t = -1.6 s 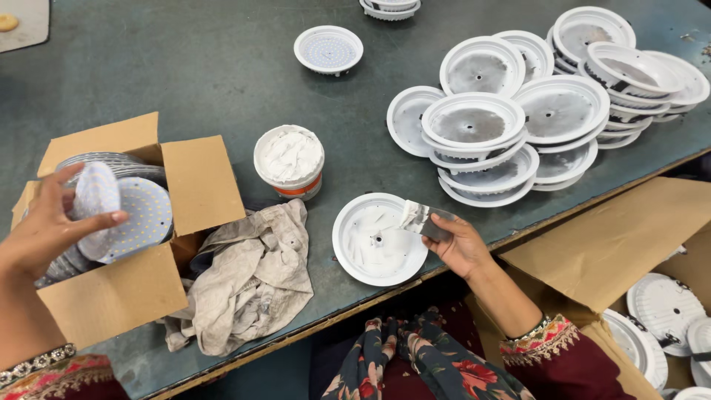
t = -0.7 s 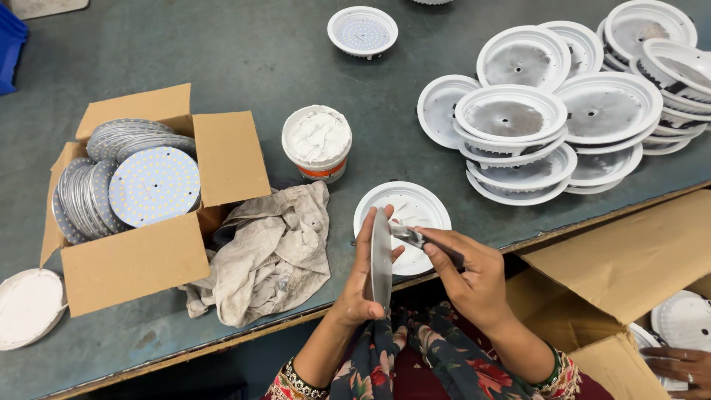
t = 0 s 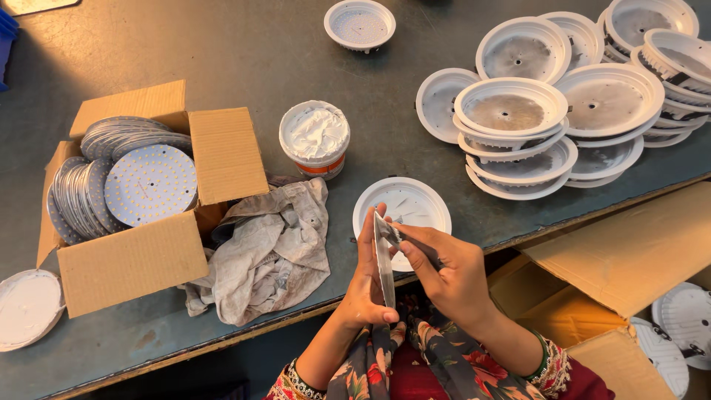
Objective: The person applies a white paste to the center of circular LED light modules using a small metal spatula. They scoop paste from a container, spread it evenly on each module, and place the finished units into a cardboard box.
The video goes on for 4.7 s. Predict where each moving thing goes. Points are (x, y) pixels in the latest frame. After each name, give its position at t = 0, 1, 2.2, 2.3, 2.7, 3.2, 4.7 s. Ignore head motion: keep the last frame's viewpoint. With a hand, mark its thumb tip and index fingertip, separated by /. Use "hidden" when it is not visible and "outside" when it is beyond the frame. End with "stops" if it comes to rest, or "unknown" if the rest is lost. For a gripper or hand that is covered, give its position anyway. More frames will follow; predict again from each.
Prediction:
round LED board: (383, 261) (371, 257) (358, 261) (354, 258) (368, 248) (354, 242) (362, 254)
small metal spatula: (407, 243) (370, 268) (381, 297) (383, 296) (386, 248) (384, 300) (382, 244)
left hand: (393, 319)/(369, 209) (357, 295)/(365, 214) (297, 262)/(364, 221) (290, 260)/(357, 217) (327, 252)/(368, 205) (307, 243)/(359, 202) (329, 266)/(354, 197)
right hand: (405, 247)/(396, 225) (384, 295)/(375, 272) (406, 322)/(391, 312) (414, 321)/(397, 311) (419, 268)/(406, 257) (409, 313)/(398, 307) (399, 262)/(389, 247)

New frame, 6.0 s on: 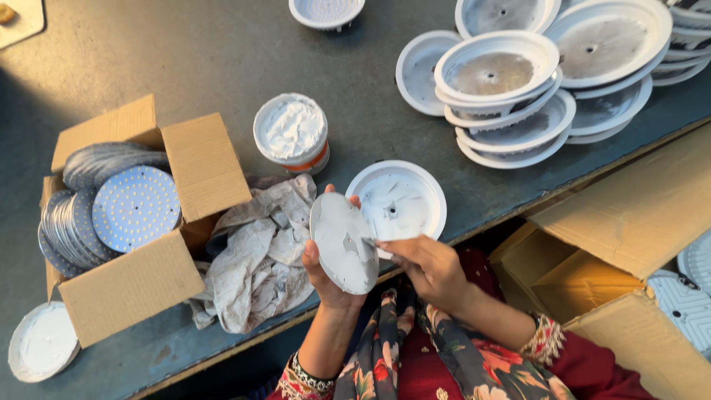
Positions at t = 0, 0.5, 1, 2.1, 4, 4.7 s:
round LED board: (343, 242) (349, 241) (355, 244) (360, 227) (386, 211) (332, 3)
small metal spatula: (372, 244) (363, 217) (346, 228) (390, 255) (565, 200) (569, 210)
white round lamp housing: (396, 209) (396, 209) (396, 209) (396, 209) (387, 212) outside
left hand: (310, 245)/(331, 193) (312, 246)/(335, 189) (316, 250)/(341, 187) (315, 227)/(345, 179) (393, 257)/(406, 242) (351, 30)/(351, 21)
right hand: (401, 254)/(384, 242) (389, 232)/(377, 217) (385, 237)/(368, 226) (423, 270)/(404, 260) (583, 201)/(577, 190) (679, 111)/(666, 92)

